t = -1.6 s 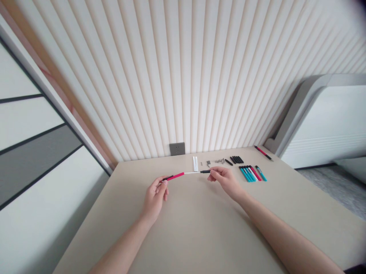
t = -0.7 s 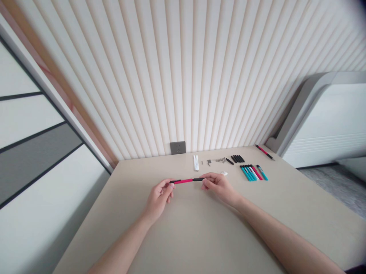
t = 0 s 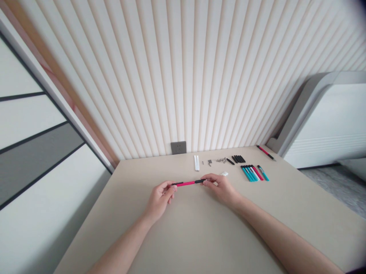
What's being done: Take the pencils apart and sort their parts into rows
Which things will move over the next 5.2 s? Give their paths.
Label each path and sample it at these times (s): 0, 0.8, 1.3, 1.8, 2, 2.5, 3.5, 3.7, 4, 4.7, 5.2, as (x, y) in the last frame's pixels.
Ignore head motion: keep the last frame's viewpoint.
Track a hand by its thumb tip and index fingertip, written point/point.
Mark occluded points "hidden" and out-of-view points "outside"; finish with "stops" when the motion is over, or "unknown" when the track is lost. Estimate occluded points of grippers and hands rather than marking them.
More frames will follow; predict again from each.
right hand: (204, 182)/(200, 181) (202, 186)/(201, 185) (203, 186)/(201, 180) (204, 181)/(204, 190) (203, 184)/(201, 184) (203, 185)/(200, 185) (202, 186)/(199, 184) (203, 183)/(202, 188) (202, 186)/(199, 185) (226, 163)/(222, 161) (226, 163)/(222, 161)

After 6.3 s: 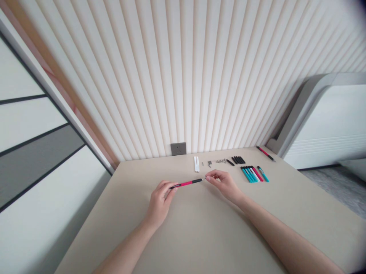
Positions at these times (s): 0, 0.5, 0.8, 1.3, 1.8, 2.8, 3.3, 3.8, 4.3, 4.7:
black pencil grip with inner tube: (197, 180) (197, 182) (198, 184) (198, 183) (198, 183) (200, 183) (201, 187) (192, 192) (185, 206) (188, 213)
silver pencil tip cone: (204, 179) (204, 181) (204, 183) (204, 183) (205, 183) (207, 182) hidden hidden hidden (190, 222)
left hand: (176, 188)/(179, 185) (176, 188)/(179, 186) (176, 188)/(180, 186) (177, 189)/(180, 186) (177, 188)/(181, 186) (179, 192)/(182, 190) (178, 192)/(182, 189) (173, 185)/(170, 177) (182, 193)/(172, 173) (185, 197)/(176, 175)
right hand: (207, 178)/(206, 179) (205, 182)/(204, 182) (205, 181)/(206, 188) (204, 184)/(204, 184) (205, 183)/(204, 185) (207, 185)/(203, 184) (207, 188)/(207, 194) (197, 195)/(203, 207) (190, 213)/(198, 220) (188, 230)/(196, 221)

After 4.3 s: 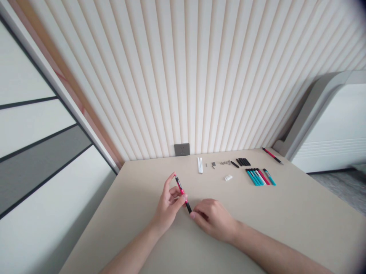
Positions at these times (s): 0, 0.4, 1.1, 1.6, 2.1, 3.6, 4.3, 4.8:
red mechanical pencil barrel: (181, 189) (184, 192) (186, 194) (182, 191) (184, 193) (264, 154) (266, 152) (265, 151)
black pencil grip with inner tube: (189, 208) (191, 214) (191, 213) (195, 203) hidden (272, 160) (274, 159) (274, 158)
left hand: (186, 194)/(175, 174) (188, 198)/(180, 176) (190, 199)/(185, 179) (181, 189)/(177, 180) (183, 190)/(186, 188) (191, 198)/(195, 202) stops
right hand: (193, 215)/(201, 222) (191, 232)/(199, 223) (192, 221)/(200, 225) (198, 207)/(202, 211) (196, 207)/(198, 215) (271, 159)/(271, 164) (276, 162)/(275, 163) (276, 160)/(276, 162)

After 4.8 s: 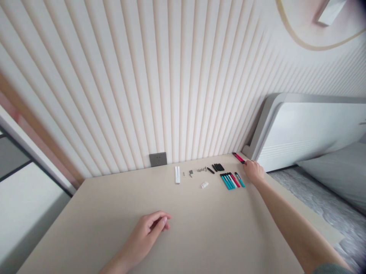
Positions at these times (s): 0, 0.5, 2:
right hand: (245, 164)/(245, 166) (247, 166)/(246, 167) (235, 177)/(235, 178)

